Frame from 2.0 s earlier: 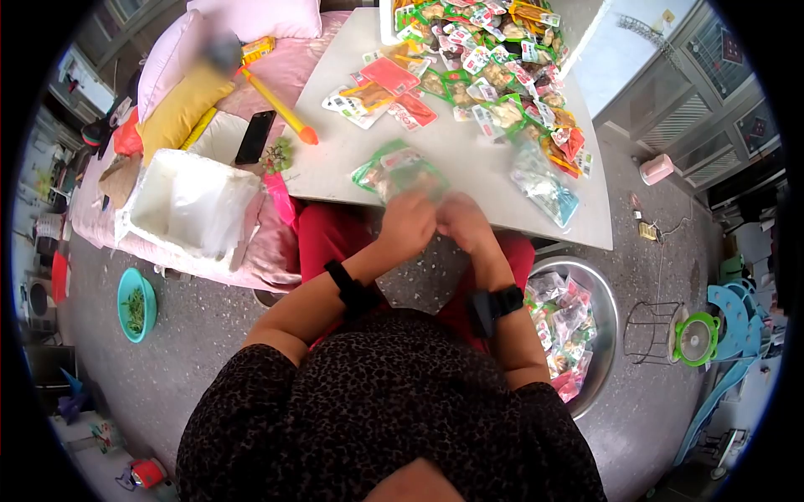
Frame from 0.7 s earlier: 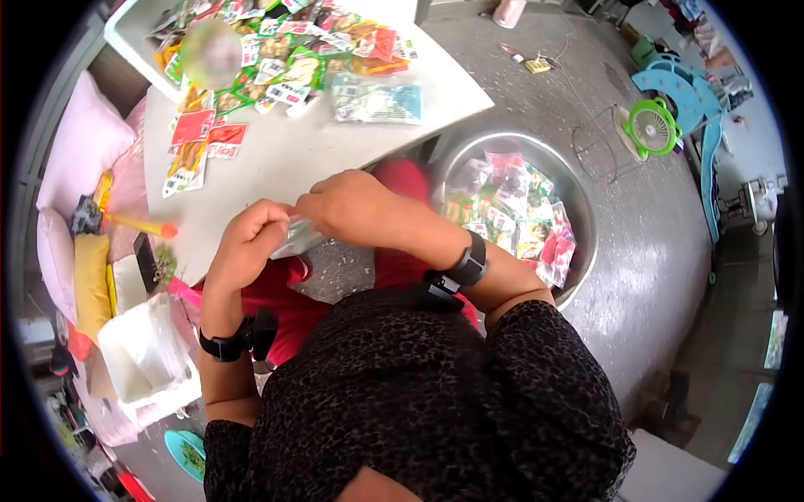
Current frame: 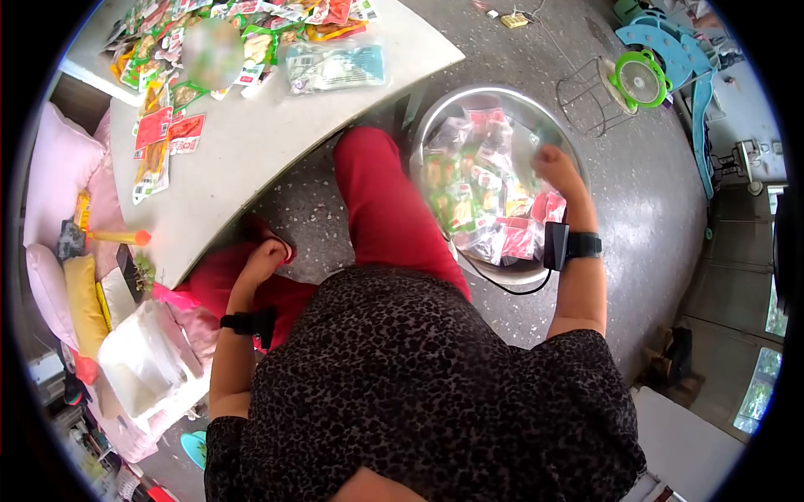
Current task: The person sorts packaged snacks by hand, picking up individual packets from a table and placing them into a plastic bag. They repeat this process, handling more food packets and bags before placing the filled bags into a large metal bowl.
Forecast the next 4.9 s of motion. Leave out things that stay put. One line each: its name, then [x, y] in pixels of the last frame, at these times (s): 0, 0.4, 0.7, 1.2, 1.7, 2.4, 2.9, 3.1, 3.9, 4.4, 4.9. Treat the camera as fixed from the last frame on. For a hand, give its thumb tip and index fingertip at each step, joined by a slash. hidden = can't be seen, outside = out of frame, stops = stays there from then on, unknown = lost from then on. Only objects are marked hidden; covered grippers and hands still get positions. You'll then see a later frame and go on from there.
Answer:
clear bag filled with green snack packets: [528, 153] [535, 190] [522, 179] hidden hidden hidden hidden hidden hidden hidden hidden
clear plastic zip bag: hidden hidden hidden hidden hidden [153, 355] [140, 328] [193, 285] [219, 191] [203, 184] [197, 190]
left hand: [282, 254]/[283, 254] [280, 254]/[280, 254] [280, 252]/[281, 251] [187, 278]/[184, 272] [154, 354]/[152, 355] [147, 359]/[149, 361] [128, 327]/[126, 304] [156, 273]/[172, 233] [176, 203]/[167, 202] [233, 175]/[230, 181] [221, 178]/[220, 180]
right hand: [533, 163]/[535, 164] [558, 194]/[561, 194] [542, 190]/[543, 189] [370, 134]/[370, 122] [340, 158]/[336, 145] [336, 160]/[333, 150] [292, 177]/[288, 163] [255, 193]/[253, 181] [236, 148]/[239, 142] [225, 163]/[224, 160] [231, 145]/[230, 135]

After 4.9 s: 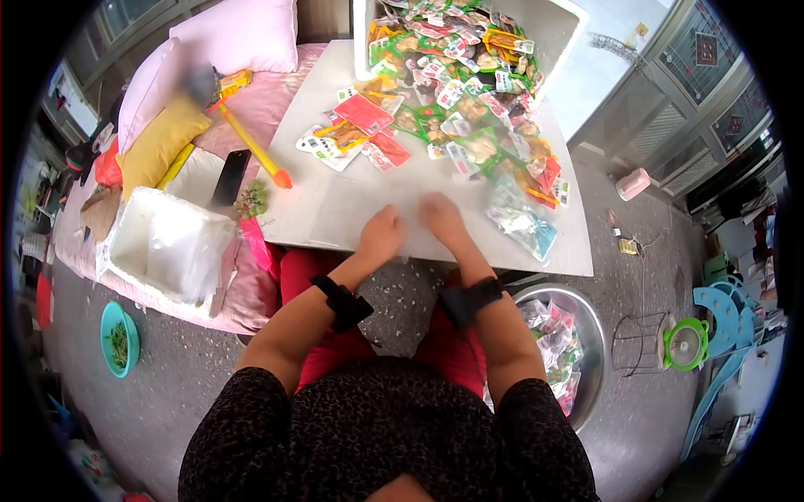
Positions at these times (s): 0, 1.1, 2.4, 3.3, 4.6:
green snack packet with white label: [475, 151] [479, 178] [448, 244] [462, 244] [408, 222]
left hand: [397, 221]/[394, 221] [409, 232]/[405, 232] [418, 232]/[408, 236] [408, 232]/[405, 232] [420, 238]/[415, 236]
right hand: [424, 207]/[429, 198] [503, 182]/[499, 180] [476, 259]/[472, 232] [495, 244]/[488, 238] [439, 236]/[437, 235]

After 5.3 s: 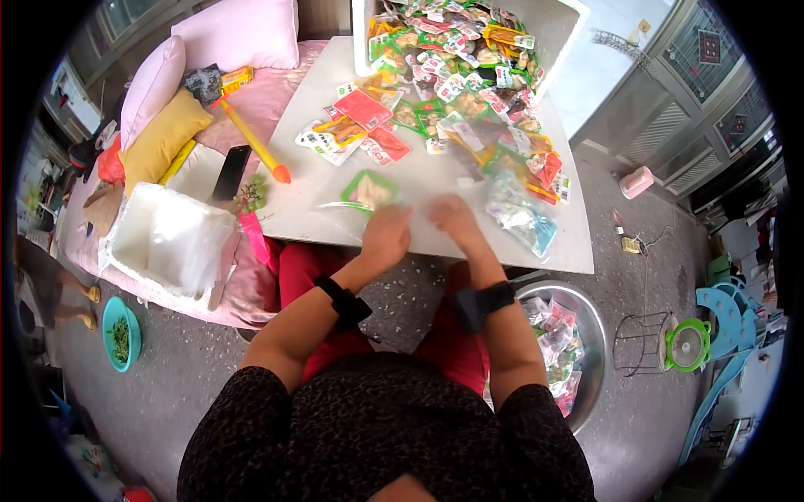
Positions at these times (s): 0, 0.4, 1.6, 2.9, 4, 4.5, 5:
green snack packet with white label: hidden hidden hidden hidden [533, 157] [552, 145] [471, 198]
dark snack packet with white label: [462, 142] [459, 135] [461, 153] [452, 212] [452, 212] [452, 212] hidden
left hand: [406, 227]/[406, 222] [405, 230]/[404, 225] [407, 230]/[408, 221] [408, 230]/[406, 224] [407, 231]/[406, 225] [407, 232]/[406, 224] [404, 225]/[402, 206]
right hand: [435, 212]/[431, 204] [472, 155]/[477, 143] [449, 173]/[454, 159] [528, 152]/[533, 151] [530, 154]/[544, 152] [567, 143]/[566, 144] [495, 183]/[492, 177]

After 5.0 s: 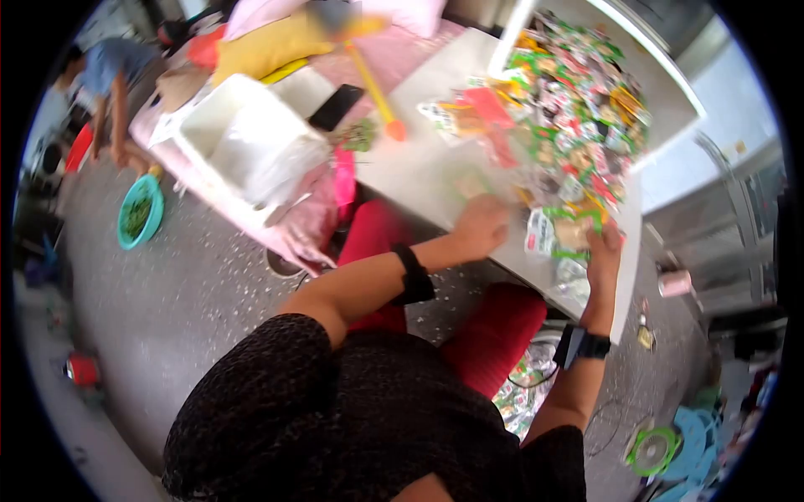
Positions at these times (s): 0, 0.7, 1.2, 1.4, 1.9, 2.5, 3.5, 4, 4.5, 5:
clear plastic zip bag: [467, 191] [467, 191] [467, 191] [467, 191] [468, 191] [468, 193] [467, 199] [469, 202] [461, 200] [462, 209]
green snack packet with white label: [564, 233] [486, 290] [508, 263] [521, 274] [538, 272] [521, 262] [493, 234] [480, 213] [457, 209] [461, 212]
left hand: [502, 231]/[510, 213] [499, 283]/[511, 262] [506, 260]/[508, 249] [504, 265]/[504, 264] [486, 245]/[483, 239] [492, 238]/[484, 240] [496, 247]/[493, 243] [499, 249]/[495, 246] [492, 250]/[488, 246] [463, 171]/[464, 158]
right hand: [590, 231]/[589, 224] [531, 265]/[527, 249] [522, 284]/[516, 272] [533, 289]/[539, 277] [544, 286]/[549, 276] [531, 274]/[533, 263] [505, 243]/[503, 232] [507, 234]/[505, 231] [495, 233]/[492, 227] [507, 240]/[513, 232]

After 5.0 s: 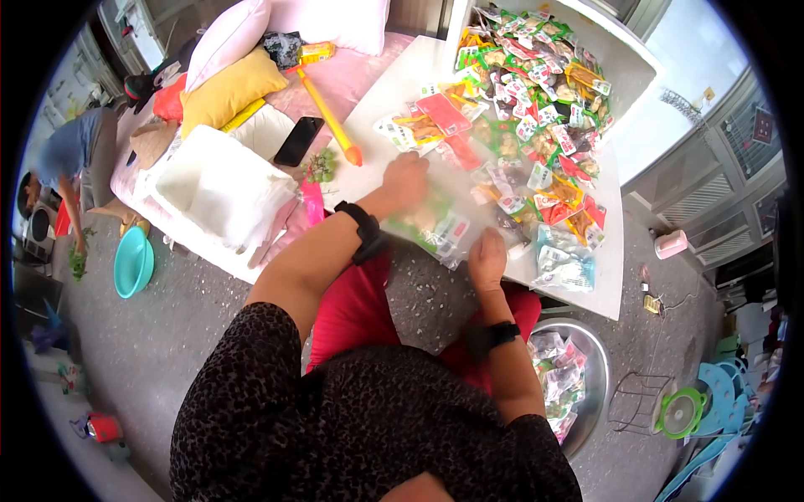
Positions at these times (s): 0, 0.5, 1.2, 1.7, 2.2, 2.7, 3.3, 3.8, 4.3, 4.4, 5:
pink and white snack packet: [407, 133] [406, 135] [435, 145] [508, 270] [601, 249] stops
left hand: [424, 183]/[423, 169] [413, 167]/[413, 163] [413, 122]/[415, 123] [504, 224]/[503, 229] [431, 172]/[430, 171] [435, 149]/[445, 129] [421, 145]/[428, 131] [464, 135]/[472, 124] [506, 159]/[509, 154] [501, 159]/[504, 155] [509, 134]/[510, 120]
right hand: [479, 241]/[484, 232] [479, 241]/[483, 233] [484, 241]/[489, 231] [527, 255]/[524, 249] [604, 270]/[604, 264] [596, 270]/[595, 261] [576, 258]/[586, 252] [518, 248]/[524, 239] stops

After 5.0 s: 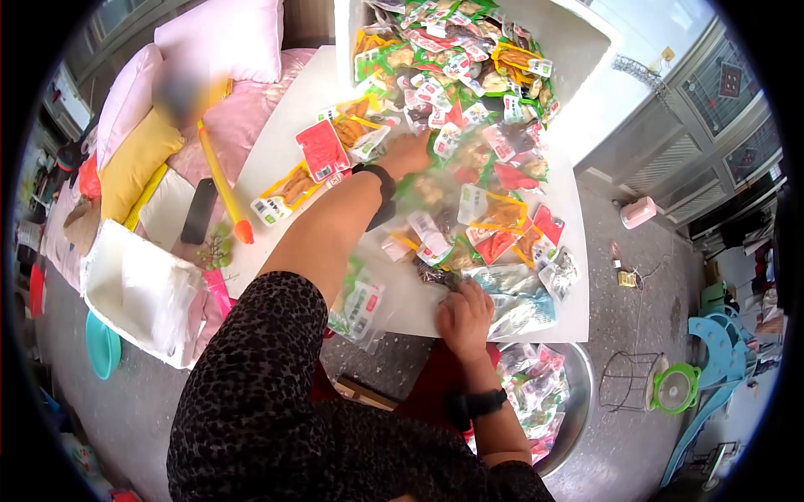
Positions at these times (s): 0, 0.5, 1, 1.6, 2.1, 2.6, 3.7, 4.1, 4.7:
clear plastic zip bag: [356, 301] [356, 301] [356, 301] [356, 301] [356, 301] [356, 301] [323, 291] [333, 275] [332, 279]
green snack packet with white label: [358, 292] [358, 292] [358, 292] [358, 292] [358, 292] [358, 292] [358, 292] [335, 277] [335, 281]
green snack packet with white label: [352, 307] [352, 307] [352, 307] [352, 307] [352, 307] [352, 307] [352, 307] [320, 299] [320, 304]
green snack packet with white label: [440, 143] [427, 142] [375, 245] [400, 361] [397, 361] [421, 387] [460, 335] [430, 340] [406, 333]
left hand: [425, 154]/[426, 135] [418, 136]/[412, 116] [337, 249]/[341, 219] [366, 367]/[371, 331] [361, 375]/[367, 357] [368, 405]/[380, 401] [385, 346]/[374, 321] [370, 331]/[371, 317] [371, 330]/[370, 322]
right hand: [447, 305]/[455, 295] [448, 306]/[456, 298] [460, 309]/[473, 295] [431, 361]/[427, 351] [466, 367]/[429, 368] [446, 391]/[440, 373] [472, 368]/[473, 357] [448, 366]/[445, 354] [422, 355]/[418, 341]

